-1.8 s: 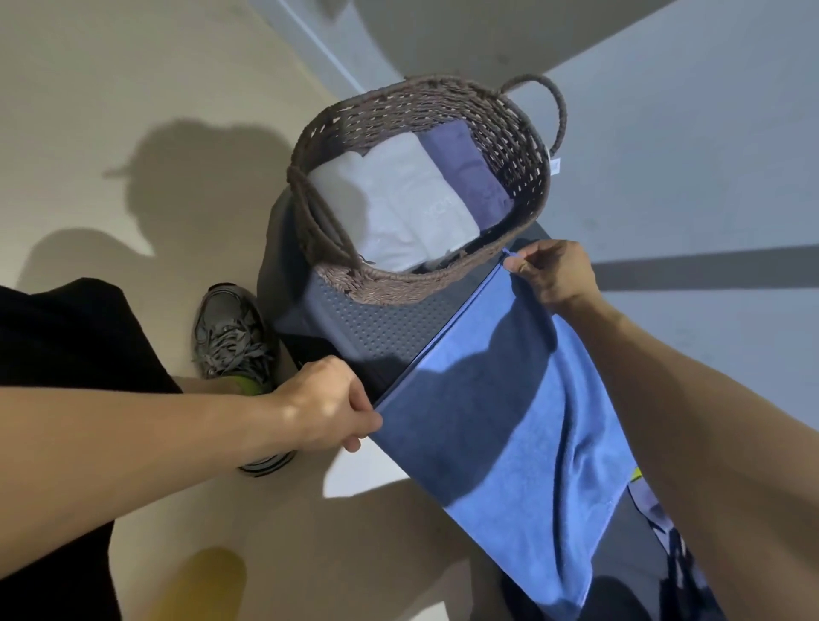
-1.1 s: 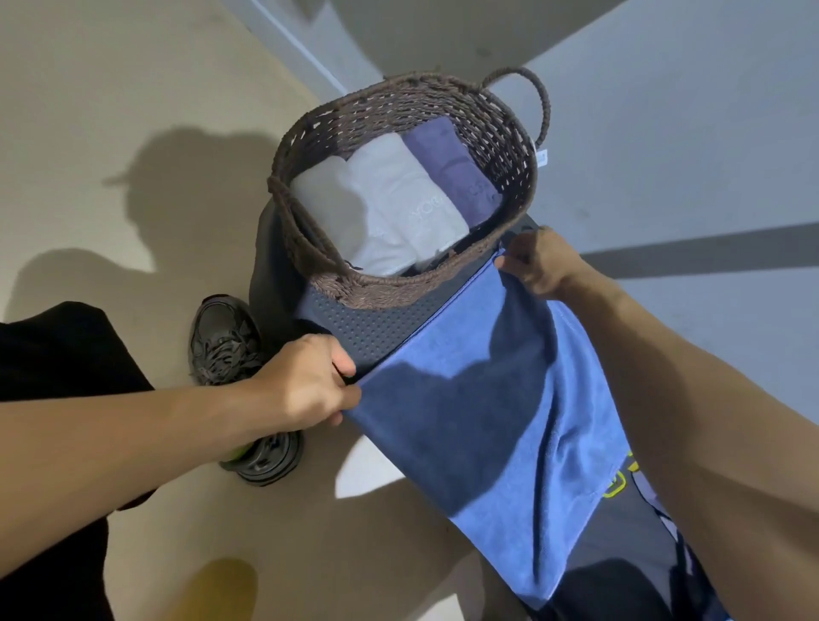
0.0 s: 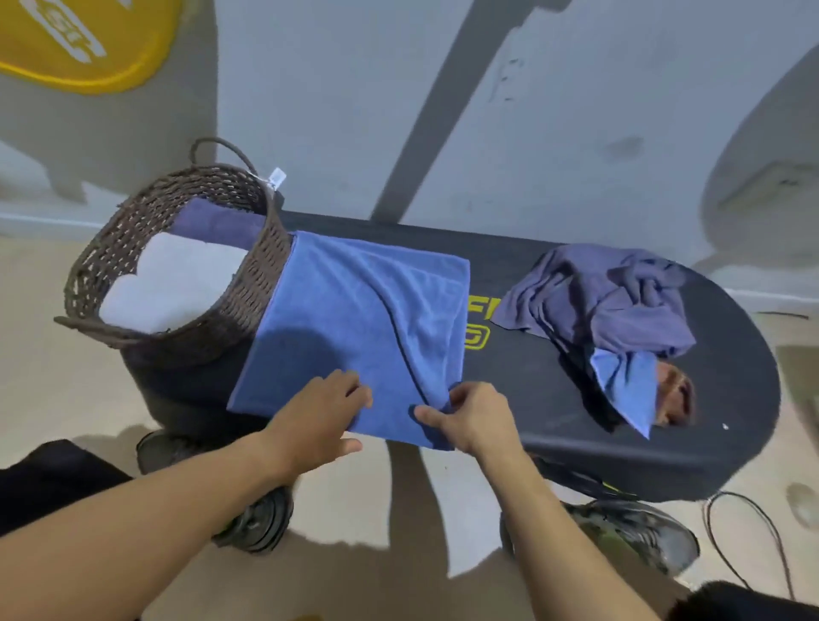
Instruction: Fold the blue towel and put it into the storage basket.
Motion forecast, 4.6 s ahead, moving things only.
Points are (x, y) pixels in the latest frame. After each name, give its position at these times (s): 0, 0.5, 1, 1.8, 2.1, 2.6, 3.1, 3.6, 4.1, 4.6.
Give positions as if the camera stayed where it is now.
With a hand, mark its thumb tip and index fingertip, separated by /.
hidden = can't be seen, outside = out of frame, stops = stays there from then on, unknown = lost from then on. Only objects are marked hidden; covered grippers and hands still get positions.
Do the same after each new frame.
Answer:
blue towel: (358, 335) (361, 337) (359, 337) (368, 346) (359, 341) (354, 338) (357, 335) (401, 323) (397, 308) (400, 308)
left hand: (365, 441)/(366, 401) (412, 401)/(399, 376) (414, 398)/(413, 347) (382, 300)/(382, 286) (377, 250)/(379, 244) (369, 243)/(362, 242) (349, 252)/(340, 242) (357, 235)/(349, 228) (325, 225)/(304, 204) (303, 363)/(289, 377)
right hand: (414, 410)/(460, 423) (452, 331)/(469, 347) (445, 283)/(458, 270) (451, 268)/(459, 265) (460, 253)/(466, 265) (443, 260)/(459, 256) (446, 256)/(441, 249) (492, 243)/(495, 247) (499, 265)/(510, 260) (474, 389)/(490, 399)

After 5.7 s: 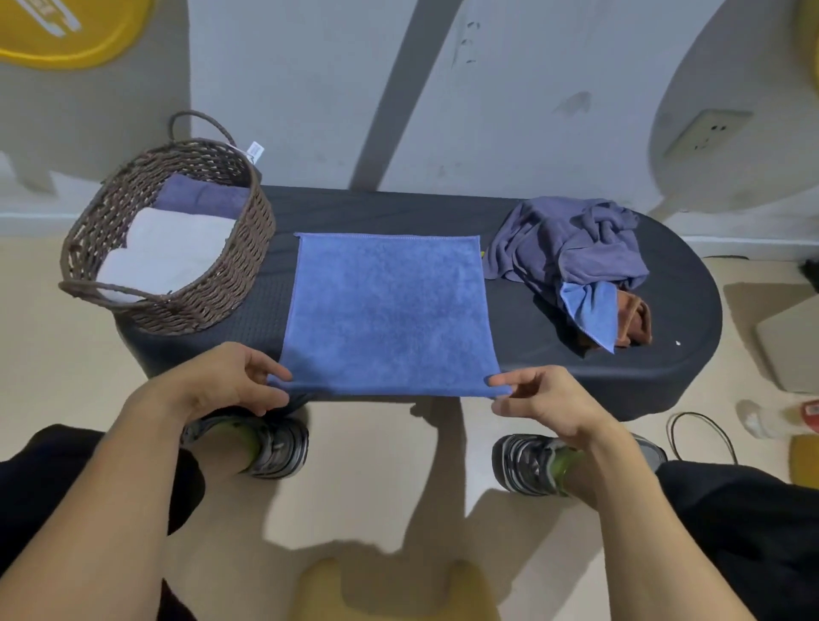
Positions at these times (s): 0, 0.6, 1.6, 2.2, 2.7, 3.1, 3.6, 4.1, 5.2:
blue towel: (389, 315) (391, 322) (391, 340) (391, 332) (391, 332) (397, 336) (393, 337) (374, 335) (345, 324)
left hand: (283, 405)/(287, 385) (268, 351)/(268, 358) (311, 328)/(304, 337) (297, 301)/(299, 304) (303, 338)/(286, 370) (292, 359)/(287, 367) (436, 335)/(434, 301) (400, 290)/(408, 313) (312, 309)/(308, 315)
right hand: (492, 411)/(489, 388) (509, 371)/(514, 372) (489, 334)/(490, 343) (483, 296)/(485, 310) (486, 334)/(494, 352) (497, 363)/(505, 372) (483, 365)/(497, 369) (432, 329)/(433, 312) (347, 359)/(351, 345)

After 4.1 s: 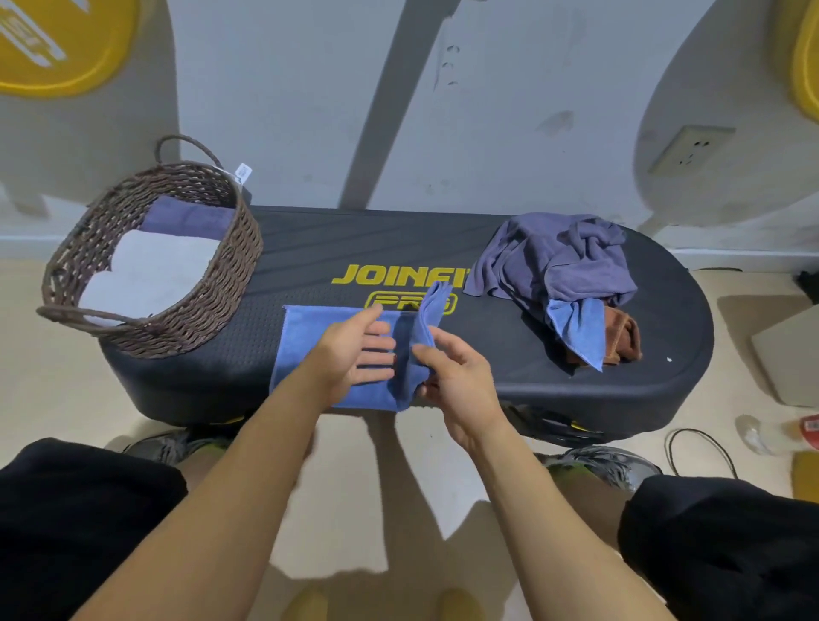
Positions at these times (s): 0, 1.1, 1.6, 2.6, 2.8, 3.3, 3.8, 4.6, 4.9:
blue towel: (358, 356) (329, 344) (324, 349) (422, 366) (474, 389) (473, 348) (436, 356) (427, 353) (430, 361)
left hand: (383, 311)/(392, 334) (297, 330)/(293, 336) (299, 353)/(270, 371) (413, 337)/(416, 320) (445, 355)/(440, 345) (425, 348)/(416, 338) (391, 379)/(379, 366) (391, 375)/(364, 392) (400, 366)/(384, 360)
right hand: (415, 350)/(416, 332) (330, 382)/(335, 367) (339, 382)/(348, 353) (430, 373)/(422, 327) (515, 395)/(528, 375) (520, 288)/(517, 290) (482, 383)/(506, 378) (480, 386)/(469, 372) (466, 364)/(477, 369)

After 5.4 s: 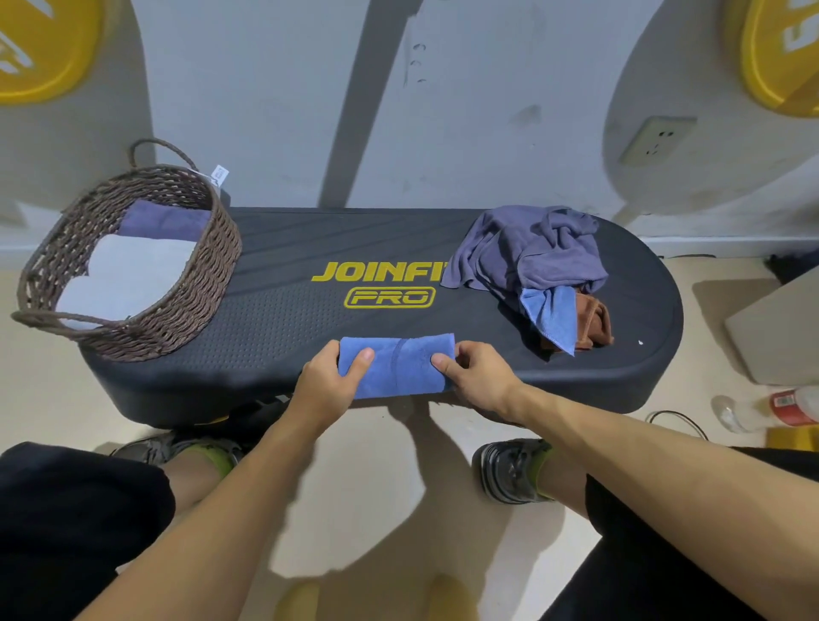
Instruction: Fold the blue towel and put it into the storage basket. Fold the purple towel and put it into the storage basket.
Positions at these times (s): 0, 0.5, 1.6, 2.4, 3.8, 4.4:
blue towel: (397, 365) (384, 371) (384, 334) (187, 214) (179, 213) (156, 212)
left hand: (365, 352)/(335, 375) (352, 353)/(321, 386) (359, 288)/(373, 272) (124, 152)/(133, 174) (133, 197)/(129, 183) (496, 250)/(491, 246)
right hand: (435, 356)/(452, 374) (420, 354)/(442, 387) (372, 371)/(366, 327) (180, 183)/(208, 215) (216, 192)/(212, 175) (557, 263)/(560, 255)

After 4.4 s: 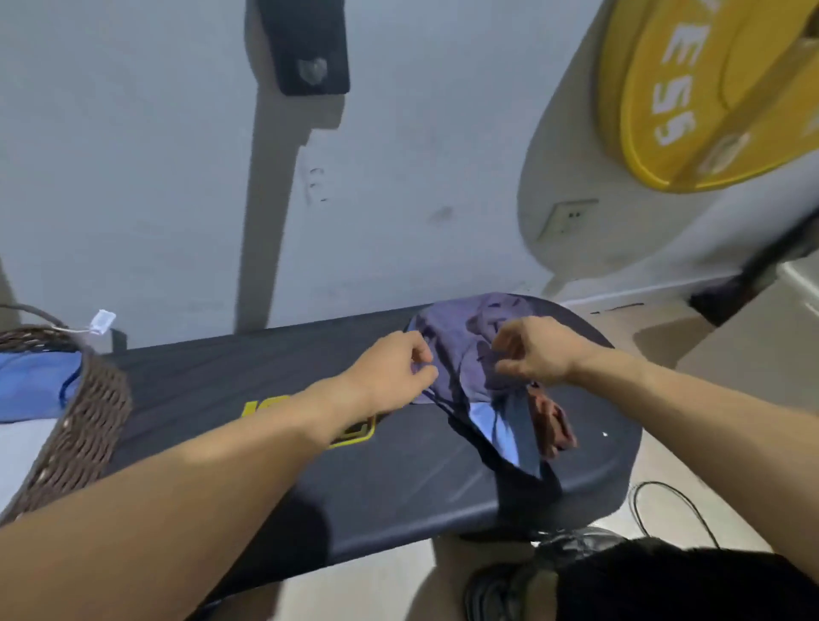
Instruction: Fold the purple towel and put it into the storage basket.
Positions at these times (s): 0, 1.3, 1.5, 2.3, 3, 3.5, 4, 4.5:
purple towel: (467, 339) (346, 385) (336, 410) (318, 443) (339, 425) (279, 439) (269, 397) (272, 445)
left hand: (431, 370)/(425, 364) (311, 350)/(290, 334) (260, 401)/(274, 370) (239, 461)/(231, 437) (330, 422)/(316, 398) (300, 362)/(277, 344) (218, 311)/(213, 312) (244, 377)/(247, 353)
right hand: (499, 371)/(501, 358) (348, 354)/(345, 331) (367, 409)/(348, 367) (343, 429)/(327, 420) (365, 375)/(382, 371) (297, 350)/(280, 343) (251, 335)/(253, 344) (251, 379)/(263, 360)

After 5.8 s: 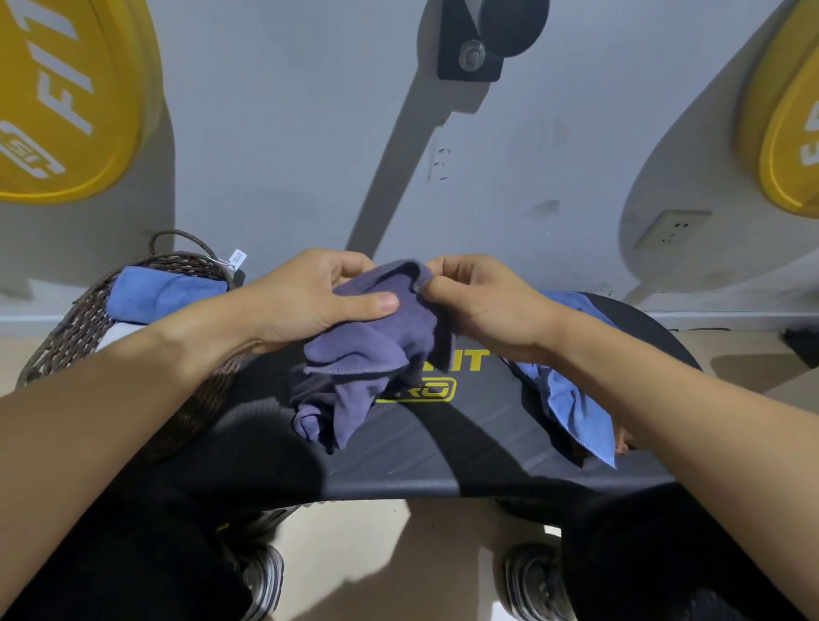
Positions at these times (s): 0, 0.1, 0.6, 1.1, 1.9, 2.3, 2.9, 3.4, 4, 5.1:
purple towel: (374, 346) (381, 352) (397, 363) (402, 358) (386, 357) (389, 355) (410, 343) (419, 340) (399, 364) (399, 375)
left hand: (399, 306)/(388, 301) (376, 324)/(374, 316) (334, 325)/(332, 340) (344, 328)/(336, 319) (403, 389)/(363, 390) (382, 347)/(382, 349) (333, 330)/(323, 321) (408, 372)/(411, 368) (332, 391)/(319, 389) (330, 445)/(330, 435)
right hand: (418, 291)/(419, 295) (427, 291)/(423, 305) (462, 374)/(465, 366) (473, 325)/(475, 315) (425, 412)/(437, 407) (416, 357)/(420, 346) (476, 333)/(488, 332) (425, 398)/(441, 385) (479, 369)/(484, 368) (473, 402)/(471, 392)

